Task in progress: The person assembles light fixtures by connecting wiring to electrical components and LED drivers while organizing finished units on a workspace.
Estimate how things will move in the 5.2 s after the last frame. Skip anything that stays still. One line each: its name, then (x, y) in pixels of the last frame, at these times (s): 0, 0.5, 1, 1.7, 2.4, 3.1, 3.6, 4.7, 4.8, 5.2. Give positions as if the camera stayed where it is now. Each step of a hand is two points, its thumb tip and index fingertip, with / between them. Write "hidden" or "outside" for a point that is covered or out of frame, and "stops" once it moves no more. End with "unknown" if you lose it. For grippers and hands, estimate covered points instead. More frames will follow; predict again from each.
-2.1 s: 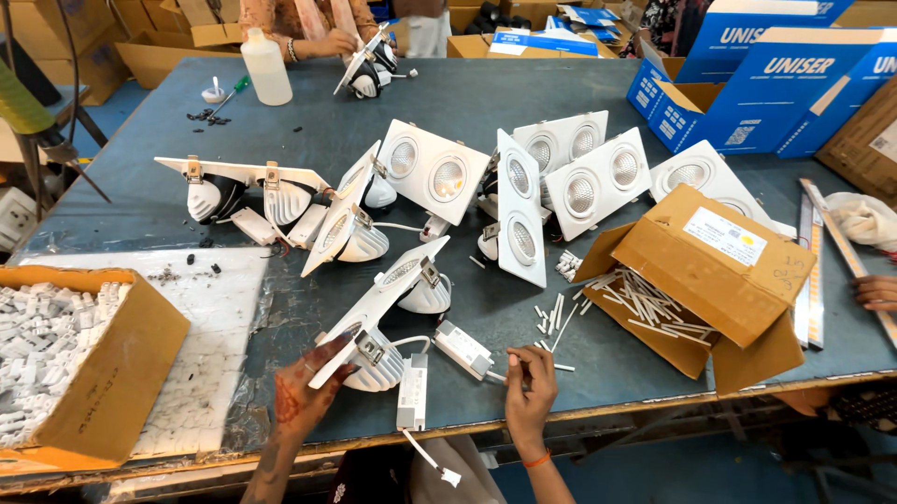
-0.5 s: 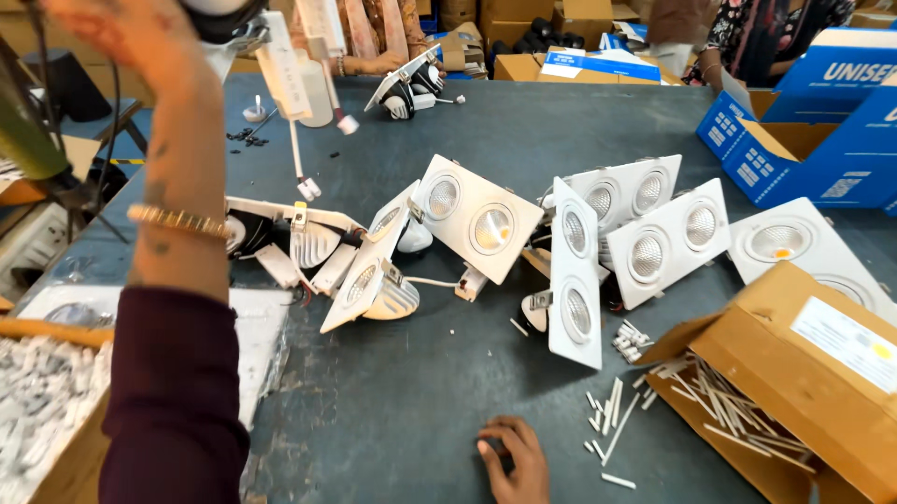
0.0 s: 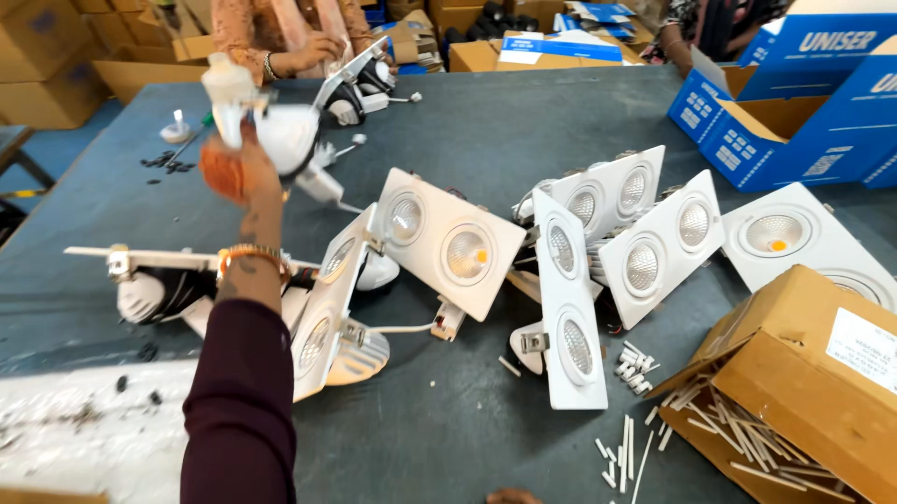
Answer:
white twin downlight fixture with two drivers: (259, 126) (296, 168) (275, 205) stops
white twin downlight fixture with one driver: (336, 305) (336, 305) (345, 292) (318, 415) outside stops
white LED driver with red and black wires: (448, 319) (448, 319) (448, 319) (426, 414) outside outside outside outside outside outside
left hand: (245, 116)/(234, 136) (293, 184)/(264, 169) (373, 291)/(342, 246) (281, 404)/(305, 356) (372, 480)/(374, 430) outside/(385, 494) outside outside outside outside
right hand: (478, 491)/(483, 489) (486, 494)/(491, 492) (494, 503)/(493, 498) outside outside (757, 372)/(757, 350) (738, 331)/(763, 305) outside outside outside

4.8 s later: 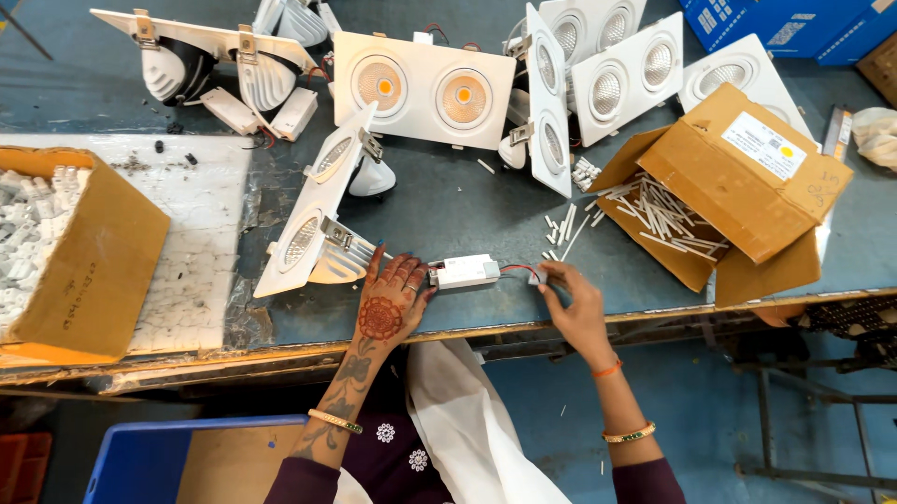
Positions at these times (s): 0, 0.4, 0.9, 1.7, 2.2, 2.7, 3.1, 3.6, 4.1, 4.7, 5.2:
white LED driver with red and black wires: (464, 272) (466, 272) (465, 271) (450, 277) (446, 281) (463, 280) (451, 275) (447, 278) (444, 281) (445, 282) (470, 278)
left hand: (429, 290)/(425, 267) (432, 291)/(426, 267) (428, 288)/(422, 270) (425, 286)/(424, 276) (425, 281)/(421, 276) (426, 283)/(420, 273) (422, 283)/(415, 269) (428, 304)/(428, 258) (428, 302)/(438, 262) (435, 309)/(434, 259) (327, 276)/(294, 257)
right hand: (542, 286)/(544, 264) (541, 288)/(550, 267) (538, 286)/(545, 264) (447, 272)/(430, 258) (440, 275)/(432, 268) (441, 281)/(435, 267) (449, 295)/(445, 263) (425, 296)/(430, 275) (428, 293)/(433, 278) (430, 301)/(434, 272) (499, 296)/(503, 278)

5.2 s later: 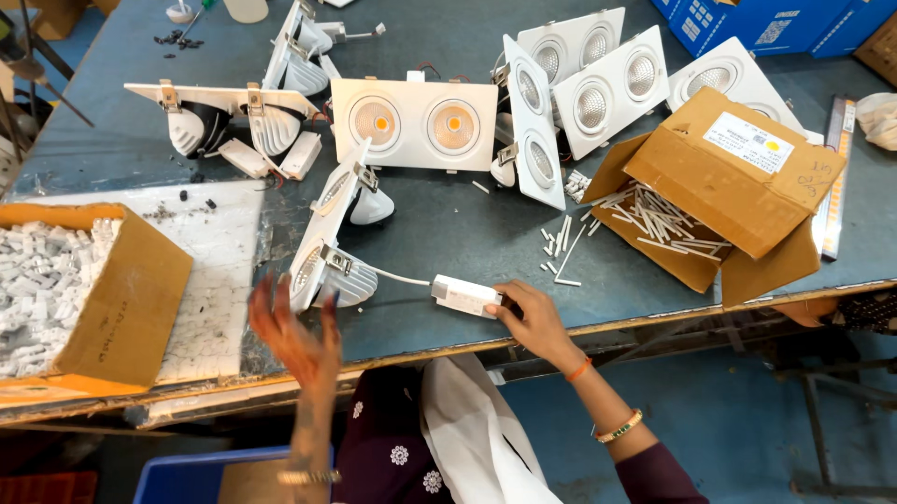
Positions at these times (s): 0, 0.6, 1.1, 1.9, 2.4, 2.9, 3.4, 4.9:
white twin downlight fixture with one driver: (334, 228) (299, 222) (346, 232) (325, 224) (312, 229) stops
white LED driver with red and black wires: (467, 297) (324, 366) (369, 394) (439, 284) (439, 269) (412, 290) (411, 306) (411, 309)
left hand: (325, 300)/(293, 283) (250, 259)/(253, 262) (306, 288)/(310, 262) (268, 278)/(257, 254) (439, 292)/(442, 263) (469, 292)/(482, 277) (483, 311)/(498, 298) (470, 314)/(491, 286)
right hand: (489, 310)/(492, 293) (437, 337)/(431, 329) (337, 360)/(360, 316) (479, 303)/(478, 272) (568, 289)/(572, 282) (569, 234)/(579, 234) (568, 247)/(565, 246) (664, 225)/(664, 214)

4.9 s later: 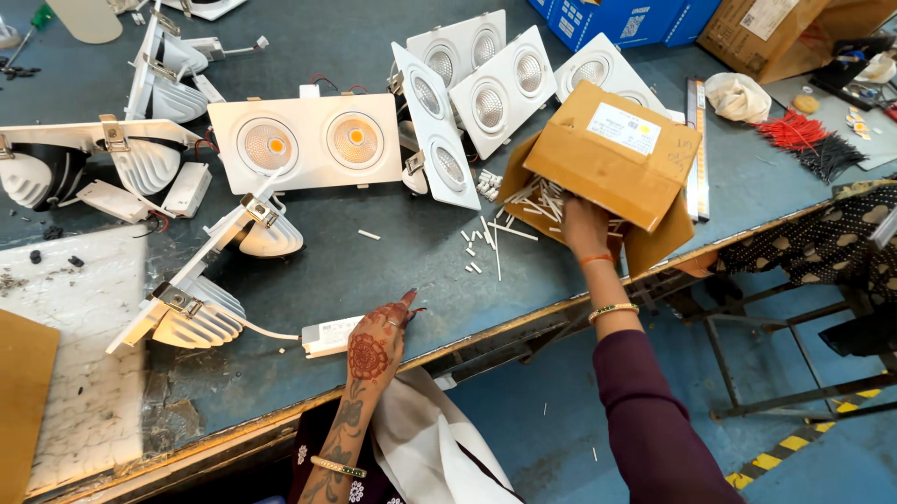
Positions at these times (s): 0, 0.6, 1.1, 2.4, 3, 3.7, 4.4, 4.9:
white LED driver with red and black wires: (334, 336) (330, 337) (326, 335) (320, 339) (322, 338) (313, 350) (352, 335) (354, 334)
thin white insulating sleeve: hidden (462, 277) (438, 308) (424, 310) (421, 317) (399, 340) (379, 336) (376, 336)
left hand: (398, 328)/(414, 296) (412, 317)/(420, 306) (408, 316)/(411, 310) (404, 317)/(409, 308) (404, 322)/(409, 315) (371, 355)/(388, 335) (364, 349)/(362, 314) (365, 350)/(361, 314)
right hand: (566, 208)/(564, 197) (471, 281)/(464, 275) (426, 311)/(426, 308) (432, 306)/(429, 312) (426, 309)/(428, 310) (407, 340)/(404, 336) (391, 337)/(380, 334) (380, 337)/(379, 334)

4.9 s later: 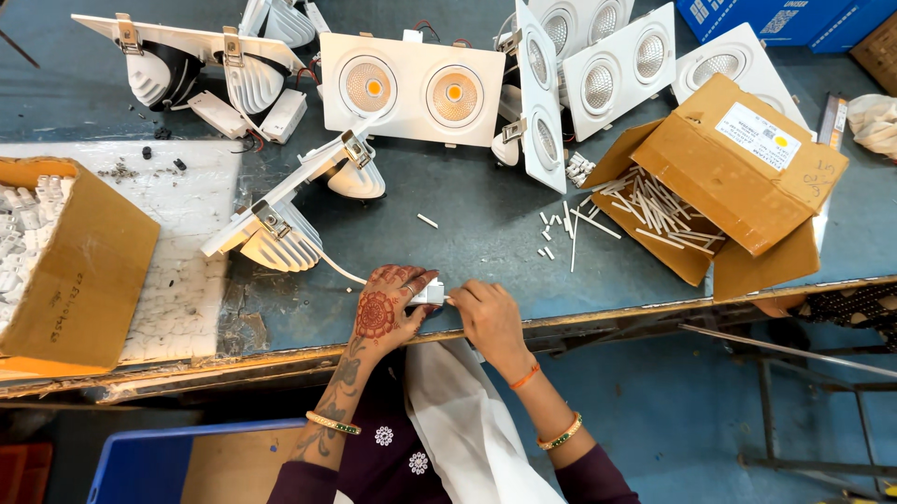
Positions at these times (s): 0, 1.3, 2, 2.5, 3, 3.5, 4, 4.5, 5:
white LED driver with red and black wires: (425, 291) (423, 290) (416, 284) (390, 290) stops
left hand: (432, 309)/(436, 273) (431, 306)/(432, 271) (429, 297)/(421, 264) (473, 280)/(476, 270) (474, 281)/(483, 271) (478, 276)/(478, 271) (477, 280)/(483, 271) (474, 276)/(476, 268) (473, 272)/(474, 266)
right hand: (452, 300)/(451, 297) (455, 297)/(459, 293) (489, 296)/(491, 267) (488, 274)/(488, 257) (490, 278)/(497, 269) (486, 279)/(495, 276) (489, 278)/(494, 278) (509, 265)/(503, 261) (644, 182)/(706, 154)

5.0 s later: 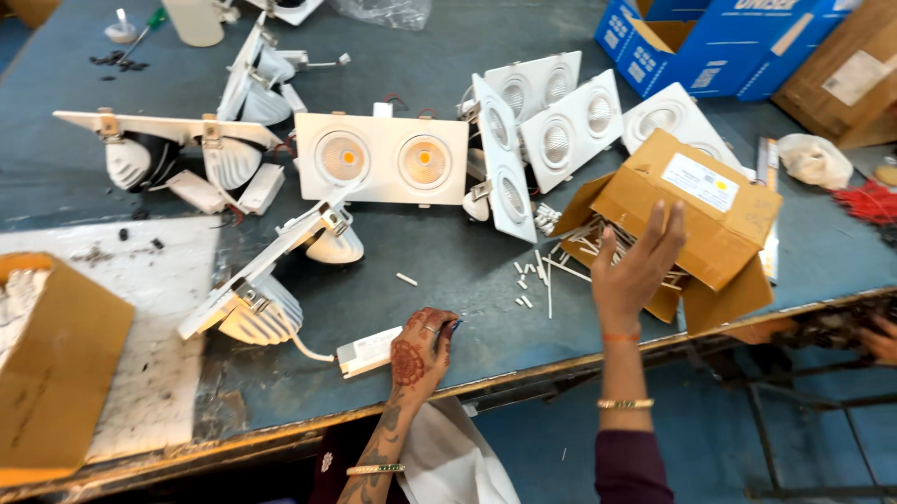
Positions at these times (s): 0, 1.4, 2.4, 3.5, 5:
white twin downlight fixture: (503, 160) (503, 160) (505, 159) (506, 152) (482, 152)
right hand: (604, 230)/(654, 203) (547, 260)/(543, 254) (538, 221)/(548, 197) (497, 216)/(503, 194) (475, 285)/(475, 262)

